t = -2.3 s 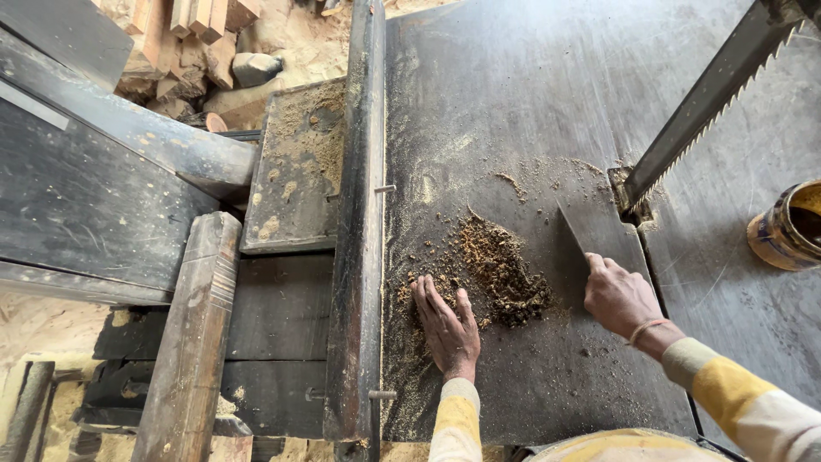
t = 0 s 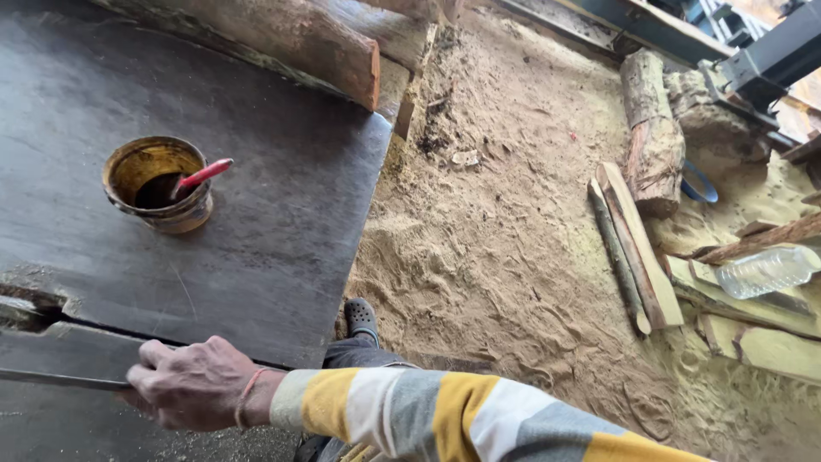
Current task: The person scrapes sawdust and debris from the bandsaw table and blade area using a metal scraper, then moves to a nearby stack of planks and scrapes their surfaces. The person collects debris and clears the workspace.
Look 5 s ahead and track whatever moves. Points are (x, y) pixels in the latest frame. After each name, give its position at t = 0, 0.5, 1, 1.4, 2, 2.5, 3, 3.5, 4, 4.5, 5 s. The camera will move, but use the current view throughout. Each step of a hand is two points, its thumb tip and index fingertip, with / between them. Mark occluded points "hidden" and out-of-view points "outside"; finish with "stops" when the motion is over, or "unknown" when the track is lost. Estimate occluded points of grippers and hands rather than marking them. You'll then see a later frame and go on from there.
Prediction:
flat metal scraper: (77, 381) (93, 399) (118, 365) (89, 339) outside outside outside outside outside outside outside
right hand: (123, 403)/(146, 386) (135, 411)/(147, 397) (198, 404)/(187, 390) (152, 371)/(155, 354) (20, 344)/(0, 318) outside outside outside outside outside outside

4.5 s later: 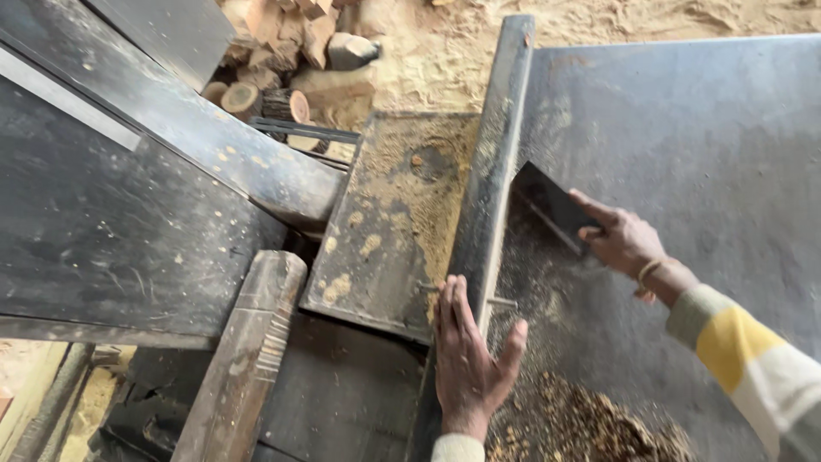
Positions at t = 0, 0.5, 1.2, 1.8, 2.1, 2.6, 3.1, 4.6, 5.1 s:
flat metal scraper: (558, 208) (551, 367) (641, 419) outside outside (565, 376) outside outside outside
pile of dark sawdust debris: (590, 426) outside outside outside outside outside outside outside outside
left hand: (519, 320)/(454, 277) (516, 321)/(458, 278) (513, 326)/(457, 281) outside outside outside outside outside outside
right hand: (573, 233)/(567, 186) (587, 391)/(559, 342) outside/(695, 449) outside outside (610, 425)/(589, 379) outside outside outside

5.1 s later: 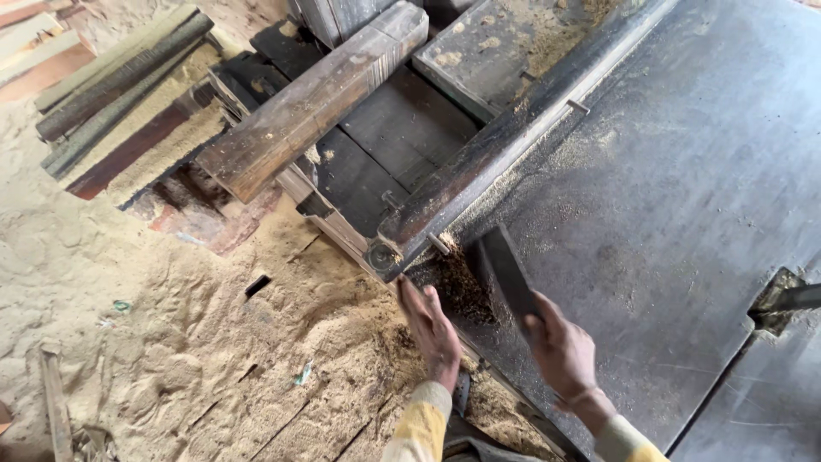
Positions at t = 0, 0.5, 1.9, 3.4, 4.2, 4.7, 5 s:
flat metal scraper: (511, 278) (549, 293) (536, 222) (463, 301) (718, 384) (528, 343) (692, 387)
left hand: (427, 287)/(401, 272) (554, 294)/(543, 278) (430, 286)/(407, 270) (390, 304)/(376, 280) (471, 300)/(467, 276) (480, 295)/(477, 271) (502, 306)/(487, 271)
right hand: (537, 316)/(537, 291) (561, 360)/(576, 317) (538, 239)/(542, 200) (480, 331)/(479, 289) (710, 408)/(733, 400) (545, 410)/(559, 391) (662, 411)/(687, 409)

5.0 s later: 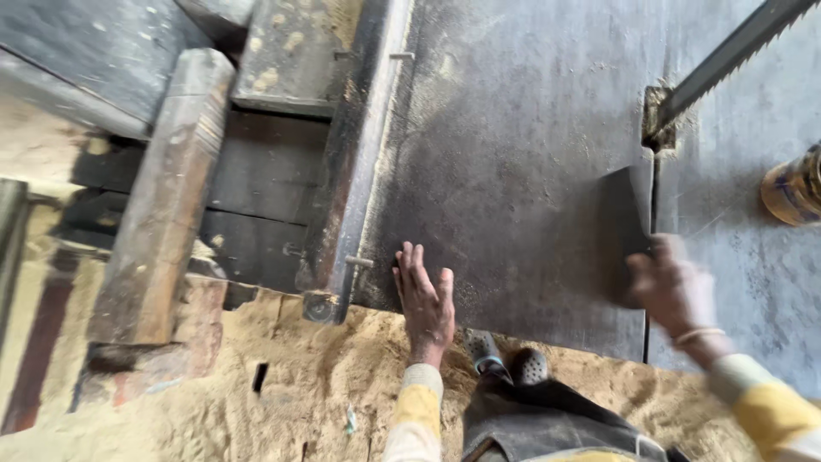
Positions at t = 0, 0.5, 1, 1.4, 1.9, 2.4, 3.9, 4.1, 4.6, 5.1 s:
flat metal scraper: (635, 225) (607, 197) (412, 213) (370, 156) (353, 108) (355, 89) (359, 76) (358, 72) (357, 69) (367, 46)
left hand: (442, 268)/(415, 244) (448, 266)/(412, 237) (407, 251)/(406, 208) (260, 175)/(279, 159) (306, 143)/(329, 138) (341, 115)/(338, 113) (343, 124)/(347, 96) (343, 113)/(348, 85) (340, 108)/(347, 89) (353, 89)/(358, 78)
right hand: (625, 260)/(641, 244) (604, 220)/(620, 208) (428, 262)/(437, 239) (380, 193)/(395, 164) (346, 163)/(364, 135) (412, 91)/(423, 85) (418, 14)/(432, 28) stops

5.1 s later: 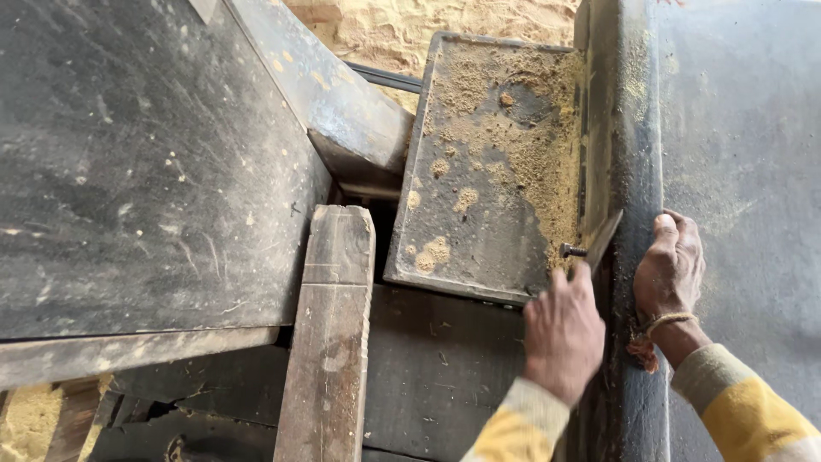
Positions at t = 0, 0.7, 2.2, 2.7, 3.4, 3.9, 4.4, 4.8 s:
flat metal scraper: (599, 246) (600, 229) (546, 229) (546, 231) (546, 236) (543, 235) (533, 248) (535, 261)
left hand: (581, 300)/(575, 278) (577, 263)/(572, 268) (552, 230)/(535, 216) (555, 228)/(530, 217) (547, 227)/(527, 232) (545, 229)/(528, 234) (554, 271)/(517, 244) (555, 294)/(519, 259)

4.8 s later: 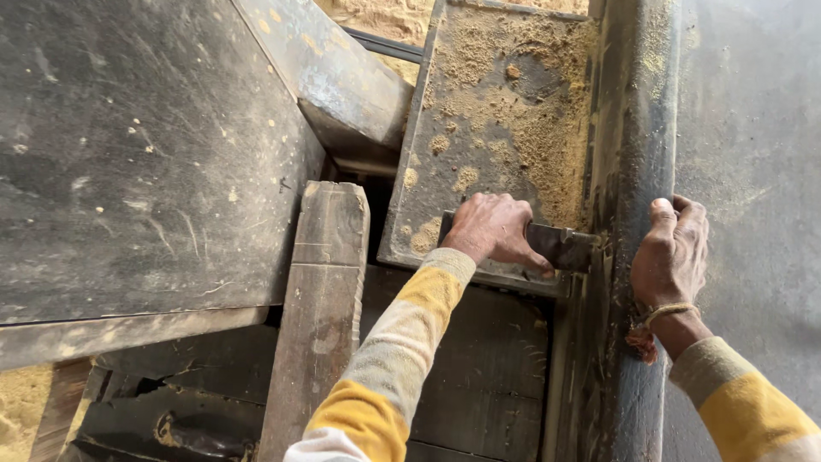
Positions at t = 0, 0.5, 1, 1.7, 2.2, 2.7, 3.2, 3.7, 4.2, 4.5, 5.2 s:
flat metal scraper: (529, 241) (531, 239) (531, 263) (528, 260) (531, 257) (538, 273) (548, 197) (586, 205) (587, 166) (587, 186) (585, 172)
left hand: (547, 276)/(513, 239) (551, 269)/(516, 236) (556, 302)/(517, 261) (556, 299)/(515, 257) (560, 301)/(518, 255) (537, 305)/(504, 273) (527, 212)/(523, 200) (545, 231)/(559, 213) (555, 183)/(563, 177) (552, 200)/(562, 189) (551, 190)/(563, 175)
right hand: (665, 204)/(669, 205) (665, 205)/(670, 205) (665, 205)/(672, 205) (663, 205)/(669, 204) (660, 204)/(668, 204) (661, 206)/(670, 204) (638, 197)/(676, 184) (637, 183)/(691, 174) (656, 154)/(686, 144) (658, 158)/(685, 146) (656, 162)/(683, 152)

